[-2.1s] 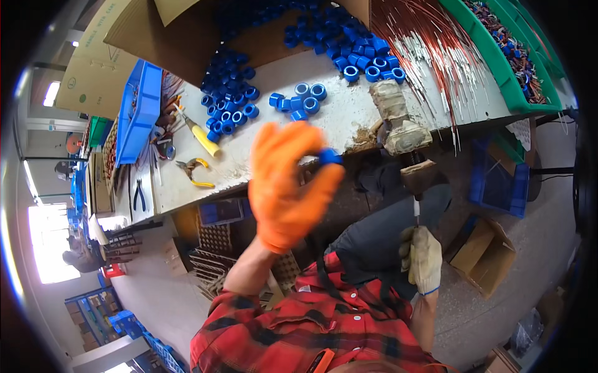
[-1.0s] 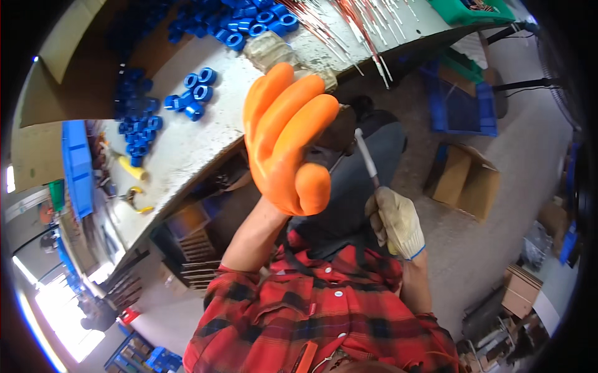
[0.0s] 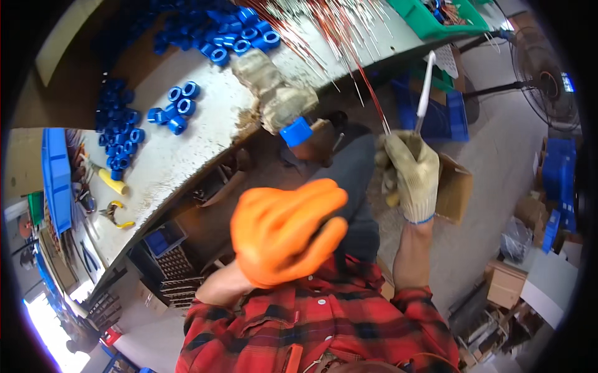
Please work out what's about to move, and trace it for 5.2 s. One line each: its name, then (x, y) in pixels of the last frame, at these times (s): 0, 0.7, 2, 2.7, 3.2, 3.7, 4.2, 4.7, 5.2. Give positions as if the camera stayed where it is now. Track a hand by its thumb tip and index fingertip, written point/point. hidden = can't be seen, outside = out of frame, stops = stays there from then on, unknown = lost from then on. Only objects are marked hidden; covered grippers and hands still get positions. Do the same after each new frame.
hook tool with white shaft: (419, 123) (422, 251) (334, 191) (358, 139) (347, 122) (344, 115) (345, 118) (344, 115) (334, 113)
bunch of copper wires: (370, 91) (385, 226) (298, 201) (331, 148) (317, 144) (315, 140) (315, 142) (316, 135) (310, 139)
left hand: (330, 221)/(333, 196) (339, 172)/(351, 147) (259, 184)/(268, 157) (238, 109)/(245, 130) (251, 137)/(252, 133) (227, 117)/(238, 117) (266, 147)/(268, 124) (274, 148)/(269, 113) (219, 125)/(217, 110)
right hand: (388, 136)/(380, 143) (398, 260)/(394, 259) (306, 209)/(306, 205) (344, 169)/(342, 162) (338, 153)/(336, 140) (333, 149)/(332, 135) (326, 152)/(331, 138) (322, 146)/(321, 132) (316, 147)/(316, 133)

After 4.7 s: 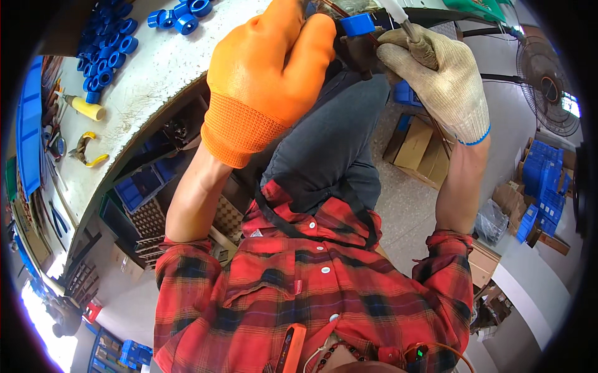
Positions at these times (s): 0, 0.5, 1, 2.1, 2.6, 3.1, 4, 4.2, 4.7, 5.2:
hook tool with white shaft: (408, 28) (400, 23) (400, 25) (402, 31) (400, 29) (404, 23) (411, 24) (410, 24) (407, 26) (391, 24)
bunch of copper wires: (376, 39) (374, 38) (377, 39) (410, 92) (422, 111) (425, 108) (413, 92) (409, 89) (412, 93) (433, 127)
left hand: (328, 39)/(323, 8) outside outside/(319, 6) (327, 31)/outside (286, 35)/(289, 1) (294, 45)/(290, 18) (293, 29)/(290, 22) (294, 37)/(291, 33) (280, 31)/(270, 29) (334, 6)/(332, 4)
right hand: (381, 50)/(375, 41) (376, 49)/(371, 39) (384, 44)/(385, 53) (375, 52)/(375, 42) (369, 49)/(371, 39) (376, 40)/(374, 44) (380, 49)/(378, 57) (378, 49)/(378, 59) (376, 44)/(373, 54) (369, 44)/(375, 54)

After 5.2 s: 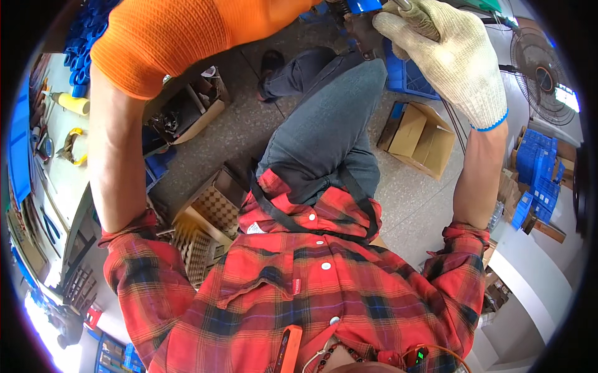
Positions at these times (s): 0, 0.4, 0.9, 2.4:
hook tool with white shaft: (405, 5) (402, 16) (385, 44) outside
bunch of copper wires: (447, 107) (458, 123) (399, 11) (372, 13)
left hand: outside (308, 15)/(316, 15) outside (357, 38)/(336, 41)
right hand: (382, 22)/(387, 33) (390, 29)/(395, 30) (402, 44)/(400, 24) (335, 7)/outside

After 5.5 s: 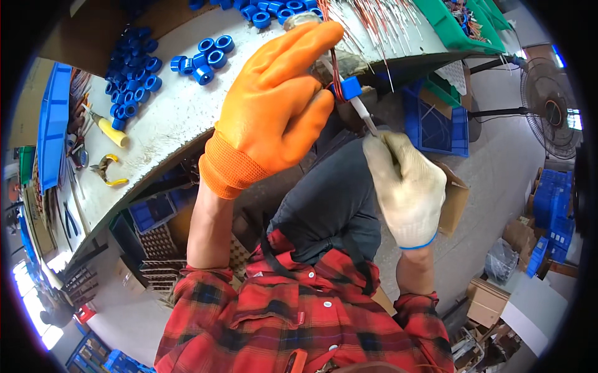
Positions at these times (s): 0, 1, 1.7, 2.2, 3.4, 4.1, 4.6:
hook tool with white shaft: (371, 126) (378, 143) (400, 199) (374, 138) (368, 136) (397, 240) (411, 258)
bunch of copper wires: (336, 76) (345, 81) (334, 96) (332, 88) (336, 87) (351, 114) (354, 114)
right hand: (381, 157)/(382, 152) (374, 162)/(365, 166) (395, 219)/(388, 220) (372, 172)/(379, 172) (375, 159)/(377, 166) (396, 259)/(388, 265) (409, 259)/(400, 261)

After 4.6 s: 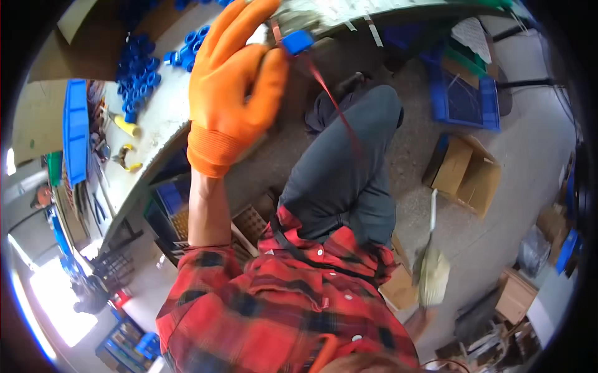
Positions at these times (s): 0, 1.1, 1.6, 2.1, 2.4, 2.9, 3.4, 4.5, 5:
hook tool with white shaft: (431, 237) (405, 205) (333, 91) (410, 239) (366, 140) (368, 201) (363, 193) (341, 188) (364, 159)
bunch of copper wires: (316, 75) hidden (284, 34) (301, 42) (289, 47) (308, 90) (299, 95) (284, 43) (309, 47)
left hand: (282, 54)/(268, 66) (343, 95)/(349, 79) outside outside (227, 3)/outside outside (210, 20)/outside outside outside
right hand: (428, 237)/(419, 240) (409, 222)/(407, 233) (353, 118)/(358, 130) (410, 247)/(406, 260) (378, 159)/(374, 173) (370, 208)/(359, 220) (406, 240)/(398, 237) (380, 221)/(371, 239) (360, 179)/(355, 192)

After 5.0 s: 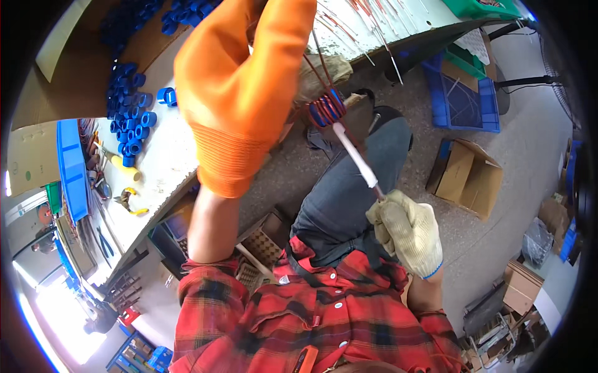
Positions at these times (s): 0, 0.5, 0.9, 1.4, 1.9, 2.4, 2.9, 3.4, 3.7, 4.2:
blue ring core: (326, 109) (326, 109) (326, 109) (330, 101) (333, 91) (308, 124) (315, 104) (321, 95) (325, 102) (325, 102)
hook tool with white shaft: (377, 191) (407, 240) (354, 182) (388, 240) (360, 202) (405, 176) (400, 70) (416, 137) (350, 167) (406, 174)
bunch of copper wires: (322, 86) (328, 102) (312, 102) (331, 147) (364, 63) (248, 74) (254, 131) (260, 149) (265, 151) (302, 106)
left hand: (303, 4)/(323, 2) outside (286, 33)/(285, 16) (334, 124)/(354, 49) (332, 98)/(343, 43) (324, 117)/(319, 75) (299, 142)/(295, 114) (309, 130)/(301, 106) (304, 146)/(283, 109) (266, 31)/outside
right hand: (374, 213)/(370, 223) (405, 242)/(399, 256) (354, 198)/(349, 216) (405, 218)/(399, 237) (376, 206)/(375, 216) (386, 194)/(381, 192) (363, 127)/(367, 97) (366, 154)/(366, 133) (311, 180)/(328, 176) (399, 187)/(399, 179)

